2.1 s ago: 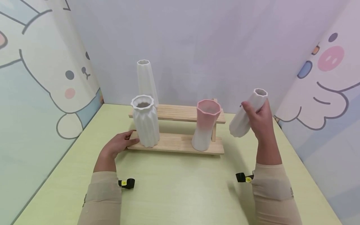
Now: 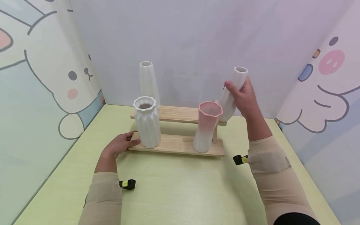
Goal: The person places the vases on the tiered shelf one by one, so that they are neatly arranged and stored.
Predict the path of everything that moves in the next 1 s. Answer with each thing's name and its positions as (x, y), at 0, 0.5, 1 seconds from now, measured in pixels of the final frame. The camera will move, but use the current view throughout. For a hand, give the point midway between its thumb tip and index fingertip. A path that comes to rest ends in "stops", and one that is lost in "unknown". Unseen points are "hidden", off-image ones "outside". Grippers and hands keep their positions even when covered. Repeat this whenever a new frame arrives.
slender white ribbed vase: (232, 94) (228, 92) (221, 90)
right hand: (231, 78) (226, 76) (218, 75)

